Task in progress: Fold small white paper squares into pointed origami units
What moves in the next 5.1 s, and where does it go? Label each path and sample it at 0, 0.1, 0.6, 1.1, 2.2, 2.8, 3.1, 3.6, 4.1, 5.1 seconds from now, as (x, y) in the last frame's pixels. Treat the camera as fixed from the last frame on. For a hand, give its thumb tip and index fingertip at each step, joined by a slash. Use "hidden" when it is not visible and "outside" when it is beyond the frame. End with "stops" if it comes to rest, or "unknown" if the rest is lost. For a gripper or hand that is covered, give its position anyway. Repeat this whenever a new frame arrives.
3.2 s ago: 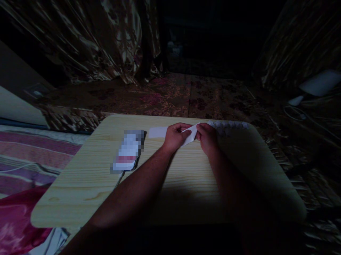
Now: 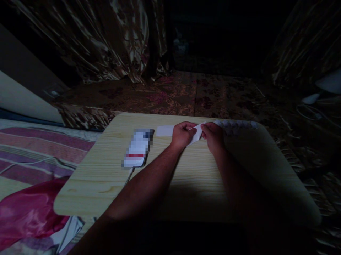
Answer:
folded white origami paper: (197, 133) (197, 133) (196, 132) (195, 132) (194, 131) (193, 131) (193, 130) (193, 129) (191, 129) (192, 135)
left hand: (198, 130)/(196, 127) (198, 130)/(196, 127) (197, 128)/(194, 126) (195, 128)/(193, 125) (195, 127)/(192, 124) (194, 126)/(191, 124) (193, 126)/(190, 123) (192, 125)/(189, 122) (191, 124)/(187, 122) (196, 127)/(195, 126)
right hand: (201, 124)/(203, 128) (201, 124)/(202, 128) (198, 126)/(200, 133) (197, 127)/(198, 132) (195, 129)/(198, 135) (196, 128)/(198, 135) (196, 129)/(197, 134) (196, 131)/(196, 134) (196, 129)/(198, 136) (195, 131)/(195, 134)

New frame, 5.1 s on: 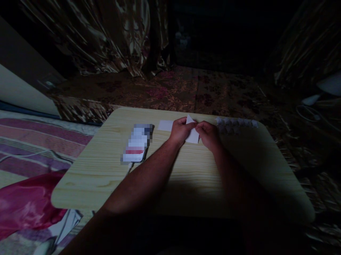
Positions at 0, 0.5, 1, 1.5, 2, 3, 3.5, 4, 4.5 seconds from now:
left hand: (197, 124)/(196, 123) (191, 120)/(188, 119) (195, 120)/(191, 123) (200, 124)/(194, 128) (195, 120)/(190, 123) (199, 126)/(198, 121) (198, 127)/(200, 121) (197, 126)/(198, 123) (194, 123)/(197, 122)
right hand: (196, 127)/(196, 131) (195, 129)/(196, 132) (197, 128)/(197, 131) (198, 128)/(199, 131) (200, 130)/(200, 132) (201, 124)/(203, 125) (201, 125)/(202, 124) (202, 127)/(201, 125) (206, 119)/(204, 125)

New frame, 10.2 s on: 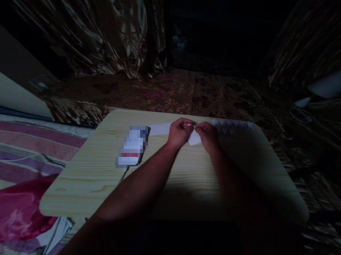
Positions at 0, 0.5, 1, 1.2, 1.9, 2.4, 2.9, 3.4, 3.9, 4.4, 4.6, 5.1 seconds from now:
left hand: (194, 128)/(192, 124) (193, 126)/(191, 127) (191, 125)/(190, 127) (191, 125)/(190, 127) (194, 124)/(191, 127) (194, 126)/(191, 130) (195, 125)/(190, 130) (192, 127)/(191, 129) (193, 124)/(190, 128) (196, 129)/(194, 131) stops
right hand: (196, 127)/(196, 129) (196, 127)/(196, 129) (196, 128)/(197, 129) (196, 127)/(197, 129) (198, 126)/(199, 128) (199, 126)/(200, 128) (200, 125)/(201, 127) (201, 125)/(203, 127) (197, 127)/(198, 128) stops

